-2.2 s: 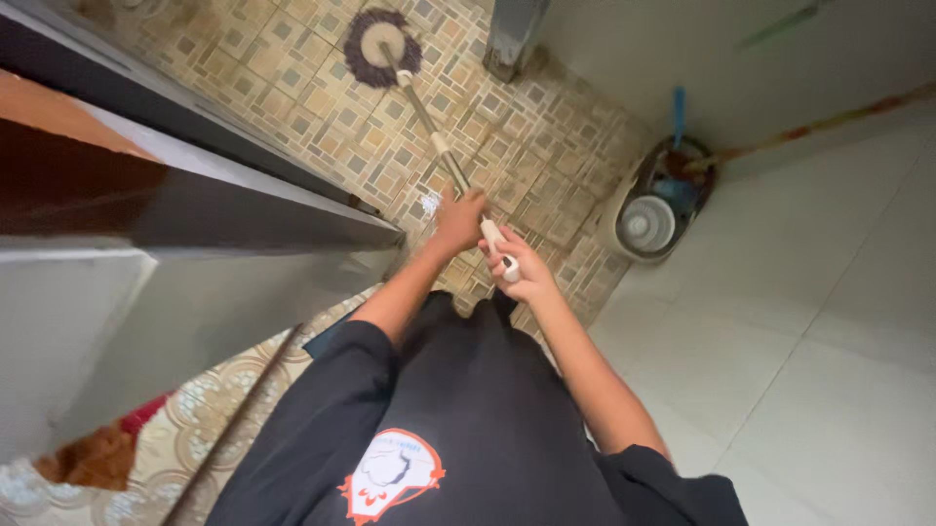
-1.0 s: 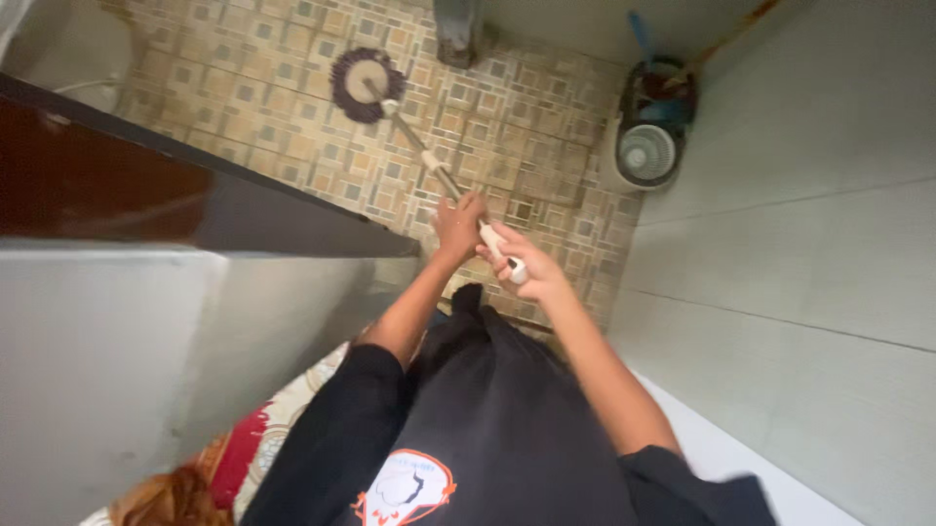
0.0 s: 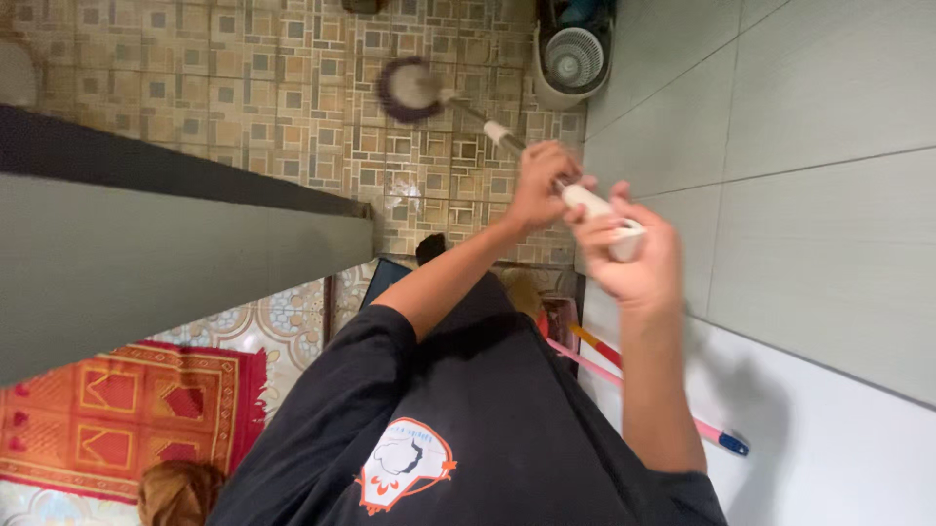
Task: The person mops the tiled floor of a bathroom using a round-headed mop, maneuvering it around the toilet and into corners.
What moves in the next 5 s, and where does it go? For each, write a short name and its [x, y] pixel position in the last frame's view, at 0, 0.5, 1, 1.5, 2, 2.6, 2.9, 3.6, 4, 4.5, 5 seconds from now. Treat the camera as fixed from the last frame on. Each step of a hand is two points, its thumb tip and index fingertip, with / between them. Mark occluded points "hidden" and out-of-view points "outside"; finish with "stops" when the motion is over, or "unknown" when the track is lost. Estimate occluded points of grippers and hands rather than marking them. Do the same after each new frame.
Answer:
round purple-headed mop with metal handle: [496, 133] [471, 152] [405, 137] [395, 131] [473, 76] outside outside outside outside outside outside
left hand: [590, 199]/[567, 186] [511, 240]/[519, 212] [416, 225]/[430, 200] [424, 219]/[415, 209] [509, 177]/[506, 160] [600, 26]/[598, 9] outside [352, 22]/[369, 8] [205, 6]/[235, 2] outside outside
right hand: [614, 204]/[613, 186] [534, 261]/[532, 235] [396, 251]/[414, 221] [392, 243]/[405, 224] [523, 177]/[533, 162] outside outside outside outside outside outside

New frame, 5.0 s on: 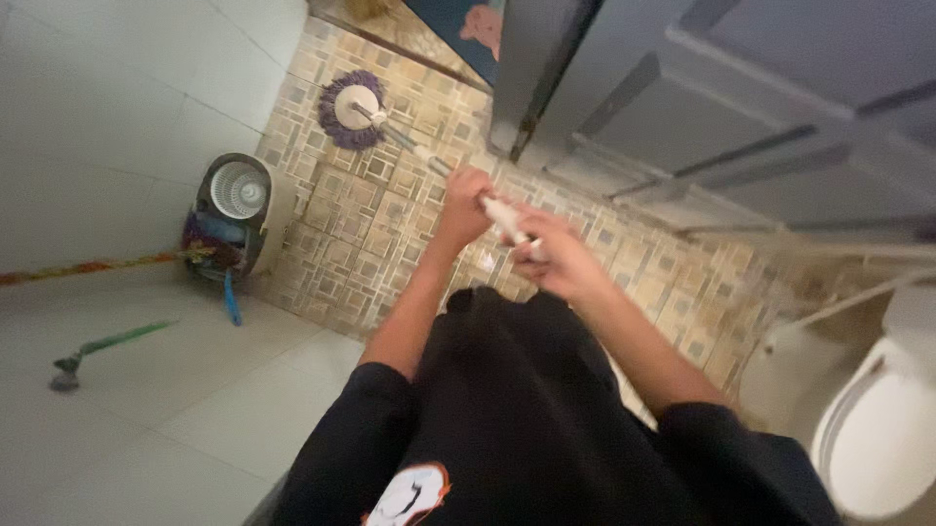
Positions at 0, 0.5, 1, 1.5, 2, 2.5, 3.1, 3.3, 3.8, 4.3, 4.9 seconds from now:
round purple-headed mop with metal handle: [424, 153] [491, 150] [528, 170] [480, 169] [407, 156] [407, 143] [429, 147] [455, 153] [520, 173] [530, 195] [471, 182]
left hand: [507, 199]/[489, 197] [574, 202]/[568, 184] [603, 214]/[596, 201] [554, 225]/[550, 200] [479, 203]/[473, 194] [483, 192]/[469, 193] [503, 193]/[491, 196] [527, 208]/[521, 200] [595, 211]/[589, 207] [628, 193]/[615, 200] [551, 182]/[536, 188]
right hand: [520, 228]/[509, 209] [621, 196]/[593, 199] [642, 224]/[620, 225] [576, 232]/[569, 233] [495, 221]/[487, 217] [480, 221]/[475, 198] [505, 233]/[494, 200] [546, 225]/[533, 219] [611, 241]/[611, 244] [661, 229]/[642, 228] [576, 210]/[557, 204]

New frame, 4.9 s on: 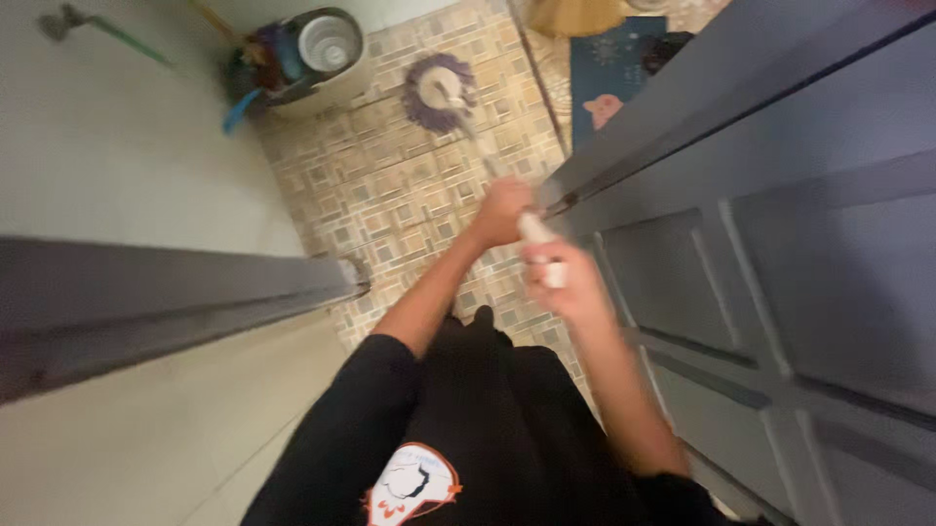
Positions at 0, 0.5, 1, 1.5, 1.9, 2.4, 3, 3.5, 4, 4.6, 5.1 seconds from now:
round purple-headed mop with metal handle: [490, 165] [464, 131] [432, 123] [455, 163] [503, 222] [578, 322] [567, 354] [478, 330] [445, 335] [422, 350] [432, 366]
left hand: [543, 223]/[530, 217] [516, 216]/[518, 210] [472, 220]/[475, 208] [490, 251]/[494, 244] [549, 295]/[537, 281] [631, 379]/[622, 372] [620, 409]/[614, 397] [504, 414]/[513, 397] [462, 415]/[467, 411] [441, 426]/[440, 423] [453, 433]/[455, 433]
right hand: [541, 253]/[532, 240] [549, 226]/[528, 227] [499, 240]/[483, 236] [516, 269]/[500, 267] [544, 325]/[547, 300] [672, 419]/[644, 410] [691, 465]/[646, 453] [536, 456]/[514, 460] [469, 458]/[469, 445] [426, 475]/[438, 449] [442, 493]/[455, 467]

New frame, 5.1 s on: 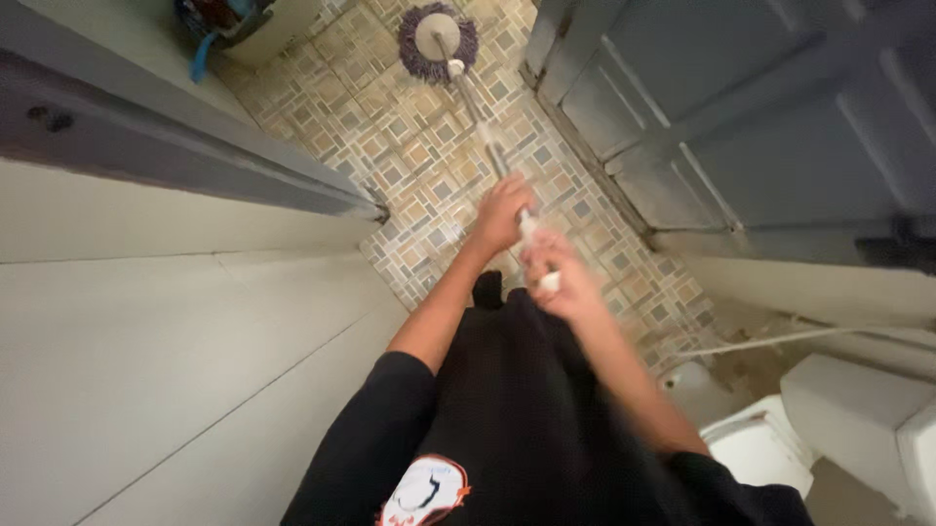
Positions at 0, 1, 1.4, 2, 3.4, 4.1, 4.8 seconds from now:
round purple-headed mop with metal handle: [486, 133] [595, 151] [647, 214] [726, 259] [464, 211] [452, 217] [488, 228]
left hand: [527, 210]/[529, 206] [643, 228]/[646, 214] [688, 275]/[682, 274] [792, 302]/[778, 302] [538, 274]/[528, 272] [518, 291]/[510, 283] [551, 295]/[547, 285]
right hand: [535, 251]/[540, 232] [717, 232]/[686, 235] [707, 307]/[694, 289] [862, 341]/[842, 310] [534, 305]/[523, 289] [522, 314]/[512, 298] [562, 330]/[552, 300]

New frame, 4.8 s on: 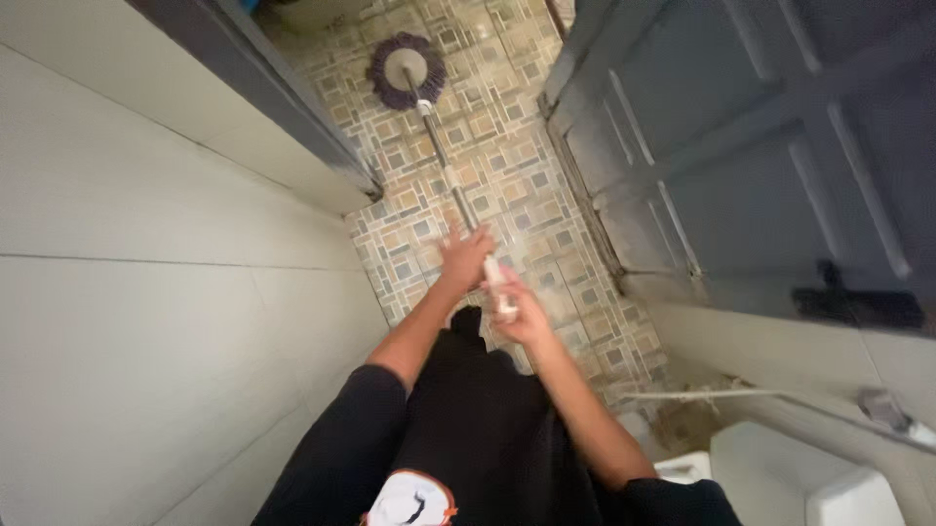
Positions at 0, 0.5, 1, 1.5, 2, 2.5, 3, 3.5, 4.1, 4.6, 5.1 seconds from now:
round purple-headed mop with metal handle: [452, 177] [498, 213] [583, 282] [658, 379] [640, 381] [637, 361] [648, 371] [621, 364] [609, 351] [590, 342] [604, 372]
left hand: [497, 259]/[495, 248] [543, 299]/[529, 278] [632, 356]/[626, 334] [716, 440]/[708, 431] [655, 450]/[668, 429] [662, 428]/[655, 422] [683, 428]/[672, 421] [651, 440]/[648, 434] [633, 438]/[637, 425] [603, 420]/[611, 409] [631, 448]/[622, 434]
right hand: [496, 285]/[495, 259] [539, 320]/[534, 289] [673, 373]/[653, 345] [783, 491]/[768, 476] [704, 484]/[697, 463] [681, 474]/[674, 447] [737, 495]/[724, 460] [721, 504]/[712, 479] [674, 485]/[667, 458] [625, 463]/[620, 438] [642, 513]/[641, 462]

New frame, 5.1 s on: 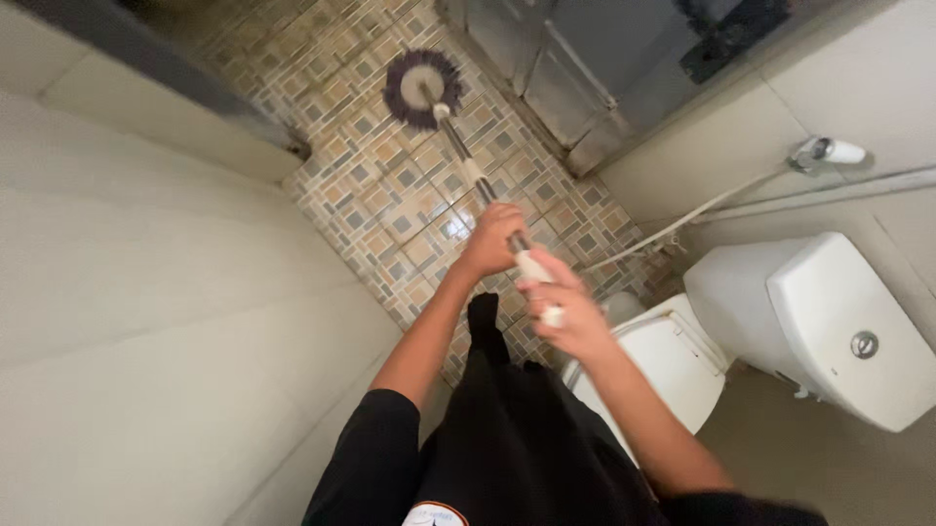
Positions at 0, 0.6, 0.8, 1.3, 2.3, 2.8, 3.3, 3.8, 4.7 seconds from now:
round purple-headed mop with metal handle: [472, 171] [511, 288] [495, 305] [491, 402] [454, 370] [454, 384] [486, 344] [508, 305] [500, 358]
left hand: [532, 248]/[519, 237] [595, 339]/[588, 335] [546, 366]/[549, 358] [564, 420]/[561, 414] [544, 399]/[531, 396] [525, 423]/[516, 415] [556, 366]/[539, 369] [588, 345]/[574, 342] [546, 399]/[544, 399]
right hand: [538, 293]/[537, 252] [640, 387]/[615, 365] [566, 421]/[556, 383] [608, 518]/[571, 462] [563, 455]/[540, 411] [546, 469]/[529, 428] [561, 450]/[547, 416] [627, 404]/[601, 361] [563, 479]/[559, 428]

